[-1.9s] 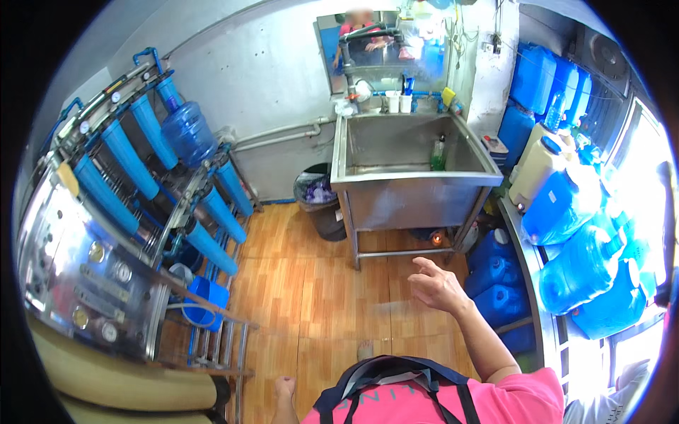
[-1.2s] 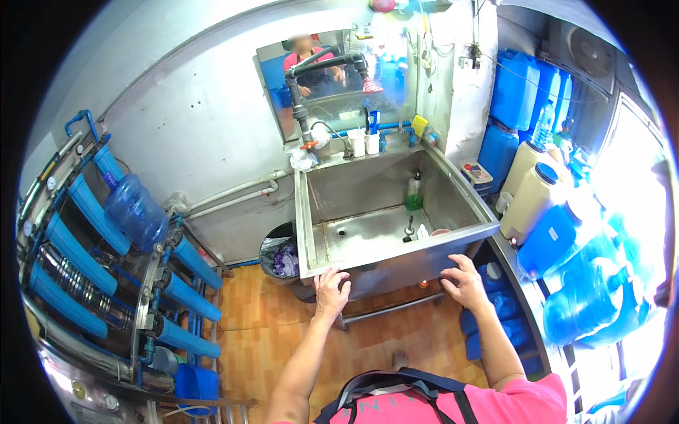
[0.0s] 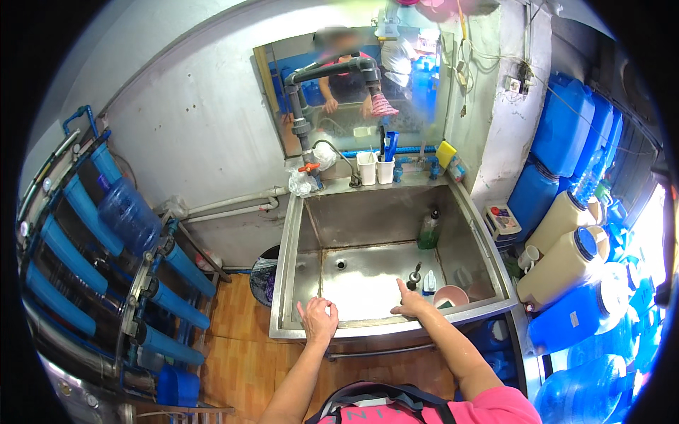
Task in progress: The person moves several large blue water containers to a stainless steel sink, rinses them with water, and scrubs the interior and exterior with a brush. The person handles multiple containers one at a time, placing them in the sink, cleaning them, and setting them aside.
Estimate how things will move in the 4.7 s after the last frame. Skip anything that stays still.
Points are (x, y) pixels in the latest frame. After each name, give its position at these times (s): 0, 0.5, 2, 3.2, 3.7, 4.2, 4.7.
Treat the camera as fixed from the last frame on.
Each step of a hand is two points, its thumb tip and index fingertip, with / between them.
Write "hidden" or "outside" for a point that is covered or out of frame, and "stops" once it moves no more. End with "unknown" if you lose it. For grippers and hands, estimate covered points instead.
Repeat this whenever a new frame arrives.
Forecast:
left hand: (332, 306)/(330, 306) (335, 310)/(329, 308) (336, 347)/(322, 335) outside outside outside outside
right hand: (392, 313)/(401, 279) (395, 298)/(419, 266) (396, 305)/(400, 298) (420, 386)/(422, 383) (247, 399)/(252, 397) outside outside

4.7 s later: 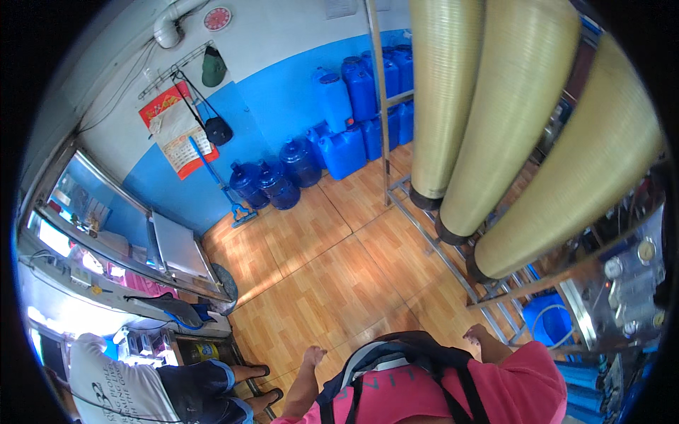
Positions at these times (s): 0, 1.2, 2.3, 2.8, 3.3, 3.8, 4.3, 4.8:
dark blue jerrycan: (360, 90) (360, 90) (360, 90) (360, 85) (367, 98) (361, 138) (356, 197) (350, 224)
light blue jerrycan: (332, 101) (332, 101) (332, 101) (334, 98) (335, 101) (335, 106) (346, 141) (355, 192)
left hand: (324, 360)/(323, 355) (296, 254)/(293, 258) (311, 104)/(310, 103) (322, 83)/(328, 78) (325, 85)/(332, 82) (326, 90)/(330, 89) (336, 124)/(342, 122) (339, 174)/(343, 184)
right hand: (465, 338)/(465, 338) (374, 187)/(378, 189) (391, 114)/(392, 116) (358, 74)/(366, 68) (364, 89)/(371, 90) (347, 122)/(355, 127) (337, 183)/(341, 188) (334, 196)/(337, 199)

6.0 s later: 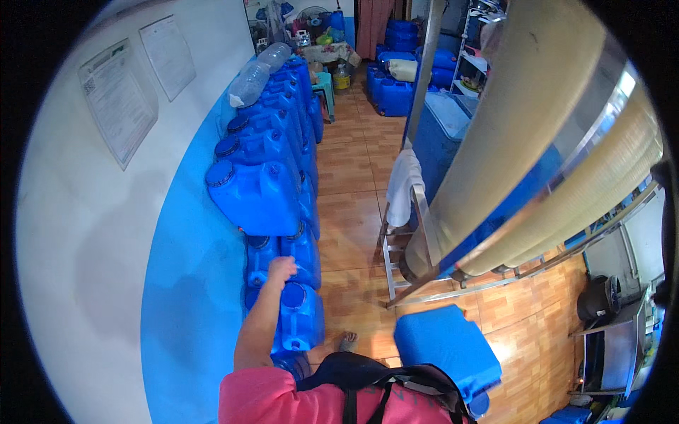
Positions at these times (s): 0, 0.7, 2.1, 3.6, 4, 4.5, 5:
dark blue jerrycan: (476, 406) hidden outside (597, 324) (595, 302) stops
light blue jerrycan: (447, 350) (485, 387) (525, 386) (579, 306) (577, 306) (580, 305) (586, 298)
blue jerrycan: (255, 197) (258, 193) (381, 345) (511, 321) (529, 319) (549, 322) (567, 322)
left hand: (300, 263)/(300, 265) (246, 162)/(253, 164) (377, 368)/(369, 368) (526, 325)/(515, 323) (546, 322)/(536, 321) (564, 321)/(554, 324) (578, 324)/(572, 323)
right hand: (474, 382)/(469, 383) outside (516, 414)/(511, 417) (590, 324)/(589, 327) (586, 309)/(585, 306) (587, 307)/(588, 303) (588, 319)/(591, 308)

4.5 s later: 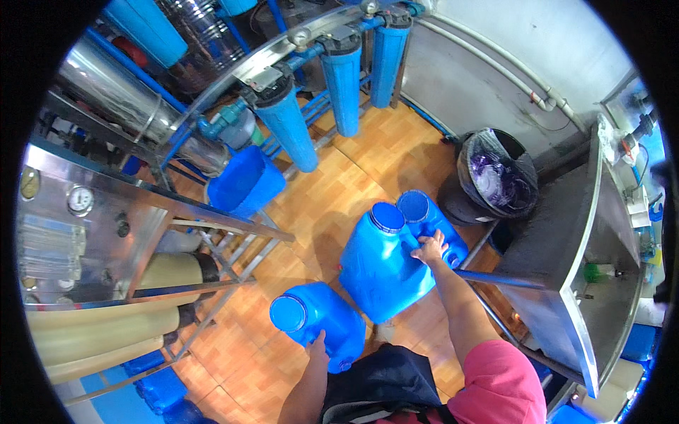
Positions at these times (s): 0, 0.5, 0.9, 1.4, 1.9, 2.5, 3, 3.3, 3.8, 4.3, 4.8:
dark blue jerrycan: (433, 227) (448, 221) (448, 221) (448, 221) (448, 221) (448, 221) hidden hidden hidden hidden hidden
light blue jerrycan: (384, 265) (405, 237) (409, 240) (424, 253) (409, 257) (409, 257) hidden hidden hidden hidden hidden
blue jerrycan: (319, 323) (390, 287) (387, 288) (393, 287) (384, 280) (384, 280) hidden hidden hidden hidden hidden
left hand: (323, 331)/(314, 334) (402, 296)/(396, 292) (402, 298)/(396, 299) (409, 312)/(404, 306) (291, 385)/(284, 381) outside outside outside outside outside (170, 419)/(173, 419)
right hand: (413, 256)/(417, 242) (429, 278)/(431, 251) (428, 261)/(430, 240) (430, 278)/(440, 253) (407, 337)/(409, 332) (306, 348)/(307, 341) (226, 332)/(227, 327) (187, 373)/(188, 369) (172, 387)/(173, 385) (156, 379)/(158, 377) (157, 383)/(157, 379)

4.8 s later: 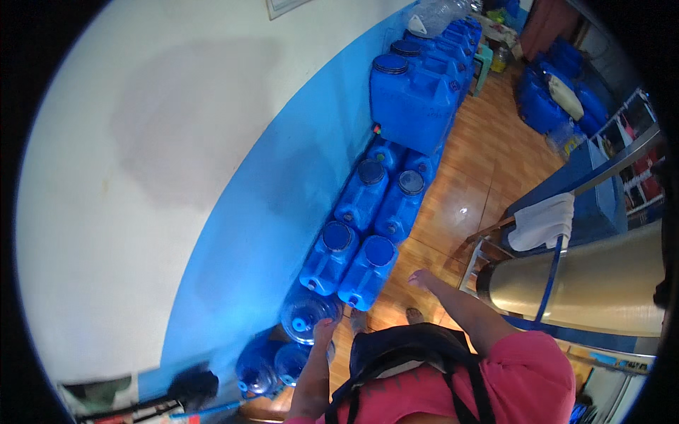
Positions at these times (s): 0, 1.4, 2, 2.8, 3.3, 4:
clear ribbed plastic bottle with white handle: (431, 17) (431, 17) (431, 17) (431, 17) (434, 14) (444, 12)
clear plastic bottle with white handle: (463, 5) (463, 5) (463, 5) (463, 5) (456, 3) (514, 32)
left hand: (335, 323)/(331, 322) (370, 254)/(366, 249) (417, 114)/(412, 111) (419, 42)/(398, 45) (411, 35)/(394, 37) (405, 22)/(394, 20)
right hand: (408, 288)/(407, 282) (438, 297)/(442, 299) (487, 179)/(485, 181) (485, 68)/(484, 64) (441, 20)/(437, 11) (523, 47)/(529, 49)

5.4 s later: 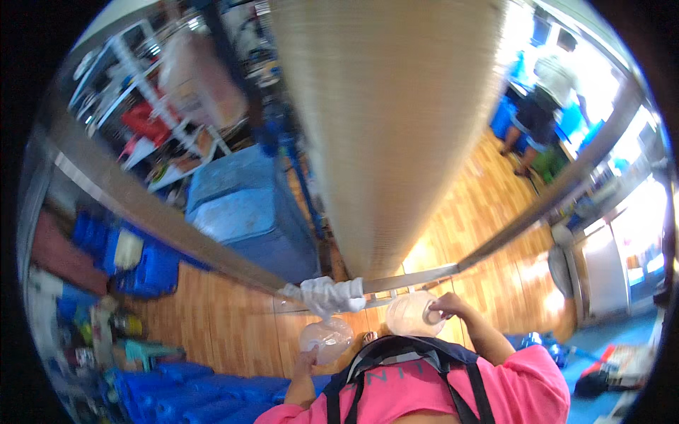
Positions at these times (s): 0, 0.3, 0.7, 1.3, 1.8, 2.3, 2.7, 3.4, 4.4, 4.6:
clear ribbed plastic bottle with white handle: (326, 341) (341, 340) (373, 338) hidden hidden (439, 167) (426, 81) (384, 19) (321, 32) (322, 31)
clear plastic bottle with white handle: (415, 316) (465, 305) (522, 257) (528, 185) (523, 138) (492, 99) (456, 59) (384, 7) (320, 22) (319, 24)
left hand: (318, 347)/(315, 361) (336, 354)/(333, 350) (424, 315)/(419, 315) (458, 272)/(453, 272) (461, 216)/(457, 218) (434, 160)/(430, 164) (426, 81)/(424, 82) (387, 5)/(386, 7) outside/(314, 4) (327, 4)/(313, 9)
right hand: (432, 315)/(434, 311) (482, 297)/(483, 301) (518, 259)/(518, 259) (527, 191)/(525, 189) (524, 151)/(523, 148) (491, 106)/(491, 104) (459, 61)/(458, 59) outside (316, 1)/(313, 1) (313, 2)/(311, 2)

